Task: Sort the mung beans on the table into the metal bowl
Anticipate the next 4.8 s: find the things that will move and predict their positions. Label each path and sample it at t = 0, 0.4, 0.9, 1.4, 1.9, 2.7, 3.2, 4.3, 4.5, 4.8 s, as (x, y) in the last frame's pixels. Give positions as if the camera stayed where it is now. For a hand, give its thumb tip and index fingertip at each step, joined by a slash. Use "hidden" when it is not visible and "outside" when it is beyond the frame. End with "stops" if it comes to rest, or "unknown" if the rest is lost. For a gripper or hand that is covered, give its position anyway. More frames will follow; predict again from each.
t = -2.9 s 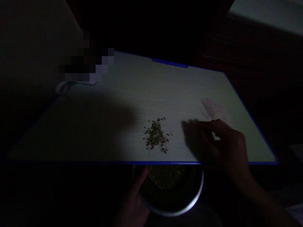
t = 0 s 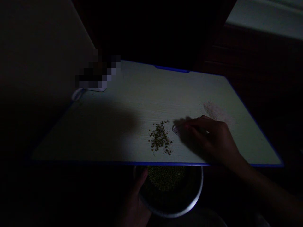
metal bowl: (169, 188) (168, 187) (170, 188) (178, 188) (180, 189) (179, 189) (178, 189) (179, 189) (179, 189) (174, 186)
clear plastic spoon: (178, 129) (192, 117) (183, 119) (195, 139) (198, 142) (193, 146) (194, 146) (188, 144) (205, 116) (211, 113)
left hand: (145, 171)/(148, 165) (147, 168)/(149, 166) (147, 170)/(153, 163) (157, 169)/(159, 166) (158, 166)/(162, 165) (158, 169)/(160, 167) (157, 170)/(158, 165) (157, 167)/(163, 159) (157, 169)/(160, 162) (150, 171)/(150, 168)
right hand: (189, 128)/(182, 128) (209, 116)/(204, 114) (192, 116)/(185, 119) (214, 139)/(207, 141) (213, 143)/(206, 144) (209, 146)/(201, 148) (210, 146)/(203, 147) (205, 146)/(197, 146) (214, 128)/(206, 123) (224, 117)/(218, 113)

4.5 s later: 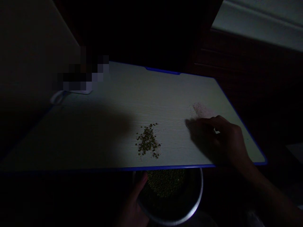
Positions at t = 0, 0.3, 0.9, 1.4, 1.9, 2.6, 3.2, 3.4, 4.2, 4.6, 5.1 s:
metal bowl: (169, 193) (164, 190) (160, 189) (172, 192) (181, 190) stops
clear plastic spoon: (194, 117) (200, 114) (152, 116) (166, 139) (185, 139) (183, 141) (179, 140) (176, 141) (178, 152) (175, 158) (176, 145)
left hand: (147, 174)/(150, 166) (139, 176)/(139, 173) (139, 179)/(143, 174) (151, 175)/(152, 173) (157, 171)/(161, 165) (155, 175)/(152, 167) (155, 175)/(156, 167) (153, 177)/(156, 169) (155, 174)/(155, 169) stops
right hand: (203, 129)/(196, 125) (212, 118)/(207, 115) (152, 110)/(151, 110) (172, 132)/(167, 134) (203, 141)/(197, 142) (198, 142)/(191, 142) (192, 141)/(186, 141) (191, 140)/(184, 141) (190, 148)/(183, 150) (190, 155)/(183, 156) (192, 145)/(186, 146)

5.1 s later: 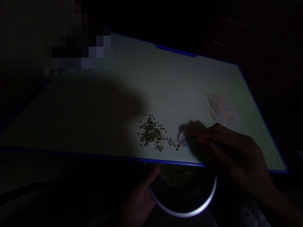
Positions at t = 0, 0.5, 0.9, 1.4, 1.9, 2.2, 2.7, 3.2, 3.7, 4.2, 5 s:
metal bowl: (181, 187) (180, 187) (180, 187) (179, 187) (178, 187) (177, 187) (176, 187) (176, 187) (175, 187) stops
clear plastic spoon: (184, 139) (181, 142) (182, 143) (177, 140) (172, 136) (171, 136) (172, 147) (177, 150) (172, 145) (172, 149) (184, 148)
left hand: (157, 167)/(157, 159) (155, 167)/(158, 161) (154, 166)/(154, 158) (154, 167)/(155, 159) (153, 166)/(154, 159) (152, 167)/(152, 158) (152, 166)/(152, 159) (152, 166)/(154, 160) (152, 166)/(153, 160) (150, 165)/(151, 159) (149, 166)/(151, 161)
right hand: (203, 143)/(195, 142) (205, 150)/(195, 148) (202, 148)/(193, 147) (196, 144)/(188, 143) (189, 140)/(182, 140) (186, 137)/(179, 136) (198, 147)/(186, 148) (200, 152)/(187, 152) (192, 145)/(182, 146) (194, 148)/(181, 149) (212, 159)/(202, 157)

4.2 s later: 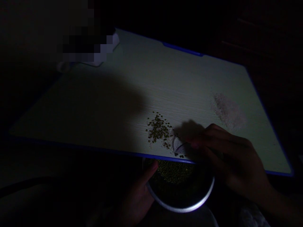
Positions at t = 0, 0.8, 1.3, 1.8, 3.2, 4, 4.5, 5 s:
clear plastic spoon: (179, 146) (191, 146) (195, 136) (196, 136) (187, 151) (204, 121) (193, 121) (208, 112)
left hand: (155, 161)/(157, 155) (155, 162)/(157, 158) (156, 163)/(157, 159) (157, 165)/(158, 159) (157, 162)/(159, 159) (154, 162)/(158, 150) (149, 163)/(157, 152) unknown
right hand: (201, 146)/(189, 147) (219, 158)/(209, 155) (219, 144)/(210, 142) (221, 147)/(210, 144) (211, 166)/(200, 161) (219, 128)/(213, 122) (206, 129)/(197, 127) (222, 117)/(215, 114)

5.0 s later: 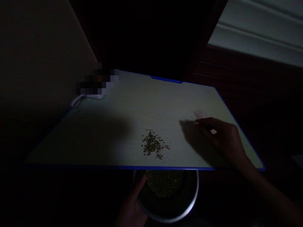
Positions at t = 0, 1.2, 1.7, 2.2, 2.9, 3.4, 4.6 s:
clear plastic spoon: (190, 125) (169, 132) (180, 142) (167, 149) (173, 160) (174, 151) (178, 154)
right hand: (200, 127)/(195, 126) (181, 131)/(173, 131) (199, 145)/(193, 144) (180, 152)/(172, 151) (196, 167)/(185, 163) (192, 155)/(183, 153) (198, 158)/(189, 157)

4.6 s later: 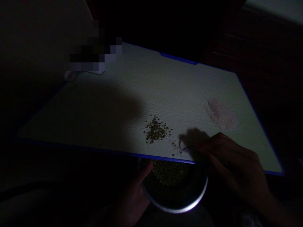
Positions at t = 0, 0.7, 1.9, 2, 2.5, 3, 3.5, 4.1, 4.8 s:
clear plastic spoon: (185, 146) (185, 150) (183, 146) (190, 140) (184, 129) (180, 141) (184, 128) (186, 142) (180, 149)
left hand: (151, 162)/(155, 158) (151, 160)/(156, 151) (152, 163)/(154, 159) (150, 163)/(152, 159) (151, 161)/(151, 162) (152, 160)/(155, 156) (151, 162)/(152, 158) (151, 163)/(154, 163) (152, 163)/(152, 162)
right hand: (208, 154)/(198, 152) (209, 156)/(198, 155) (199, 158)/(192, 154) (207, 150)/(200, 146) (203, 137)/(195, 133) (202, 144)/(192, 145) (208, 136)/(199, 135) (206, 148)/(198, 147) (203, 149)/(191, 149)

